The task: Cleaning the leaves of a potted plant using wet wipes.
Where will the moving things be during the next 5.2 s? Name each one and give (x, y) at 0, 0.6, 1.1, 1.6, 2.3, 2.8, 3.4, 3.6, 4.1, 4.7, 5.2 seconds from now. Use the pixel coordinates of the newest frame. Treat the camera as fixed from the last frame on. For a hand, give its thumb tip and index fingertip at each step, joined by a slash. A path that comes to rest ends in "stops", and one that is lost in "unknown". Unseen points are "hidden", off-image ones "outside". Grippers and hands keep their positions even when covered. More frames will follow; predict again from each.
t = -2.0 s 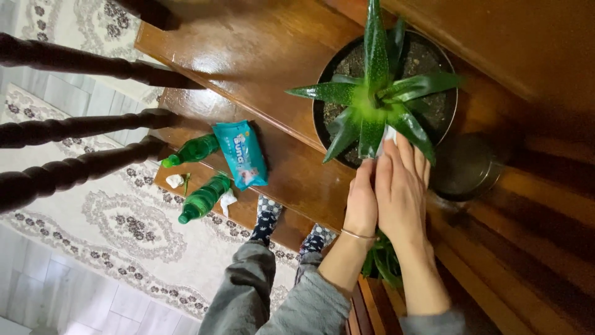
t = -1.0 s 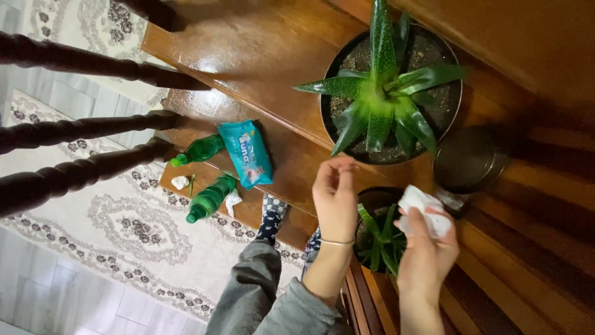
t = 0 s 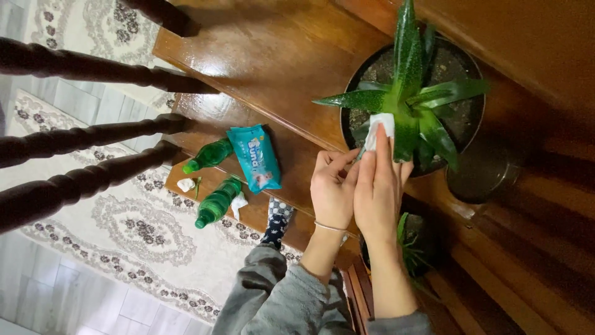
crumpled white wet wipe: (380, 130) (379, 130) (365, 170) (382, 177) (386, 178) (385, 179) (386, 180) (386, 181) (378, 168) (378, 154) (371, 127)
left hand: (361, 162)/(358, 151) (357, 165)/(358, 153) (343, 160)/(365, 160) (339, 163)/(359, 150) (346, 138)/(358, 129) (353, 137)/(365, 129) (357, 151)/(364, 125) (351, 154)/(362, 125) (361, 146)/(360, 127) (361, 145)/(358, 136) (350, 148)/(362, 137)
right hand: (369, 155)/(380, 128) (362, 145)/(382, 126) (354, 193)/(365, 168) (385, 171)/(389, 161) (388, 169)/(399, 166) (388, 173)/(396, 175) (389, 171)/(396, 172) (389, 171)/(395, 173) (376, 164)/(379, 157) (378, 151)/(388, 142) (365, 157)/(373, 131)

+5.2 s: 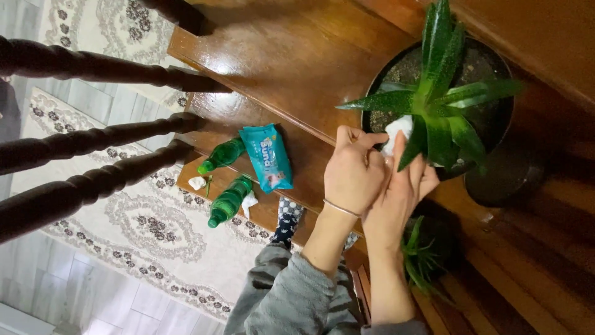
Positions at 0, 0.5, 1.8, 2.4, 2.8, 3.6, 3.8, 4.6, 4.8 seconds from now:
crumpled white wet wipe: (398, 132) (398, 137) (403, 132) (386, 147) (388, 147) (420, 203) (424, 189) (454, 173) (467, 162)
single thick green leaf: (377, 102) (377, 102) (377, 102) (377, 102) (377, 102) (377, 102) (377, 102) (368, 121) (373, 129)
left hand: (374, 153)/(386, 141) (387, 139)/(390, 147) (384, 124)/(393, 154) (378, 116)/(385, 135) (371, 114)/(382, 134) (371, 231)/(380, 218) (352, 156)/(345, 144) (374, 155)/(355, 145) (381, 159)/(361, 156)
right hand: (391, 162)/(401, 136) (381, 159)/(402, 141) (376, 142)/(417, 126) (358, 167)/(391, 150) (374, 156)/(383, 156) (425, 196)/(425, 183) (442, 176)/(448, 174) (457, 167)/(464, 148) (470, 158)/(474, 139)

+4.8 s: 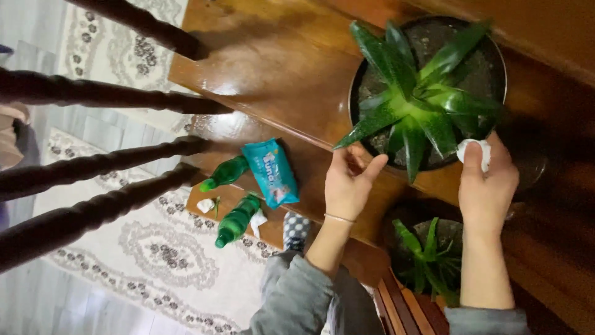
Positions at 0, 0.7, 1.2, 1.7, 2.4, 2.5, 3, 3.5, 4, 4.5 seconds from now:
crumpled white wet wipe: (474, 153) (484, 149) (478, 152) (480, 154) (544, 98) (561, 128) (449, 201) (461, 183) (535, 201) (451, 226)
green succulent in a dark pot: (428, 96) (411, 112) (418, 117) (405, 158) (395, 176) (395, 176) (395, 176) (403, 155) (408, 137) (405, 121)
single thick green leaf: (368, 125) (360, 130) (352, 146) (359, 159) (387, 205) (387, 205) (387, 205) (411, 191) (470, 187) (378, 250)
left hand: (382, 158)/(362, 157) (356, 147)/(357, 154) (345, 141)/(321, 139) (325, 122)/(346, 87) (370, 209)/(363, 202) (384, 212)/(377, 202) (410, 217)/(400, 209) (397, 208)/(390, 200) (392, 202)/(387, 197) (388, 230)/(382, 222)
right hand: (477, 147)/(478, 128) (473, 143)/(484, 131) (473, 146)/(472, 167) (475, 152)/(477, 172) (548, 98)/(542, 77) (572, 118)/(560, 120) (443, 193)/(441, 178) (437, 177)/(443, 150) (511, 191)/(506, 154) (422, 218)/(423, 201)

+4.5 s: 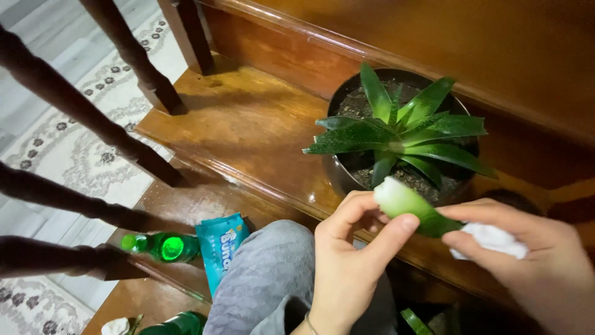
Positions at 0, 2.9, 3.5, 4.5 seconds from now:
crumpled white wet wipe: (490, 241) (431, 288) (465, 224) (434, 158)
left hand: (412, 221)/(400, 209) (106, 255)/(137, 263) (342, 222)/(342, 228) (357, 167)/(363, 158)
right hand: (445, 243)/(439, 215) (417, 311)/(385, 267) (468, 231)/(450, 227) (436, 166)/(427, 160)

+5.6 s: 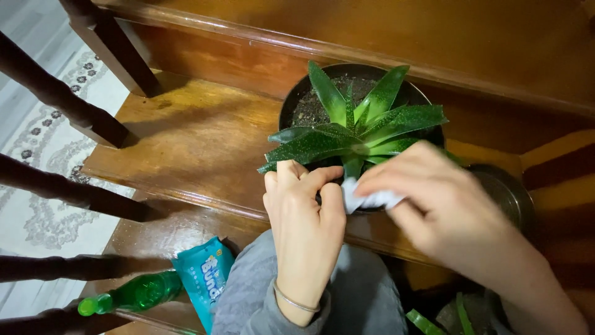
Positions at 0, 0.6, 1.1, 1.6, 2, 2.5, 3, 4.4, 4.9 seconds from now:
crumpled white wet wipe: (368, 195) (351, 169) (354, 184) (349, 166) (348, 163) (349, 182) (403, 176) (433, 189) (374, 156)
left hand: (326, 186)/(344, 170) (326, 187)/(343, 169) (327, 183)/(341, 171) (321, 185)/(340, 169) (321, 185)/(340, 169) (321, 186)/(340, 174) (322, 187)/(339, 173) (379, 238)/(379, 235) (364, 216)/(353, 222)
right hand: (379, 193)/(354, 199) (367, 180)/(345, 163) (370, 192)/(343, 178) (359, 169)/(348, 156) (355, 164)/(354, 157) (357, 190)/(348, 178) (404, 185)/(398, 167) (441, 199)/(424, 178) (394, 165)/(374, 154)

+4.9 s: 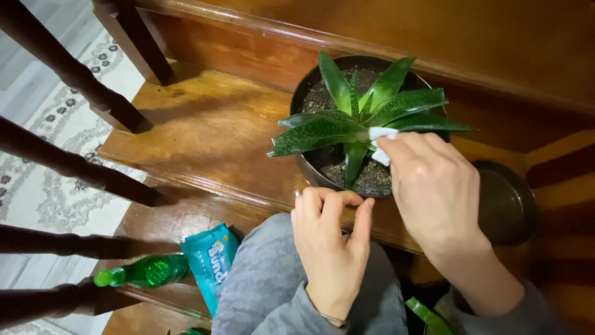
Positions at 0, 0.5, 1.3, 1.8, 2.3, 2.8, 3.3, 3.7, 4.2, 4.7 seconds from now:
crumpled white wet wipe: (381, 144) (384, 148) (447, 179) (465, 131) (453, 200) (394, 175) (381, 185) (377, 207) (381, 203) (389, 202)
green succulent in a dark pot: (368, 128) (368, 128) (370, 132) (374, 141) stops
left hand: (369, 199)/(358, 204) (369, 199)/(346, 190) (290, 144)/(296, 127) (331, 214)/(303, 187) (383, 217)/(373, 219) (377, 230)/(370, 236) (375, 229)/(368, 237) (372, 232)/(368, 236) (373, 228)/(369, 237) (392, 242)/(387, 198)
right hand: (400, 153)/(381, 142) (403, 156)/(384, 141) (446, 183)/(440, 174) (474, 146)/(456, 125) (456, 206)/(452, 174) (408, 183)/(378, 158) (412, 197)/(367, 169) (398, 222)/(362, 200) (406, 210)/(369, 185) (398, 208)/(390, 204)

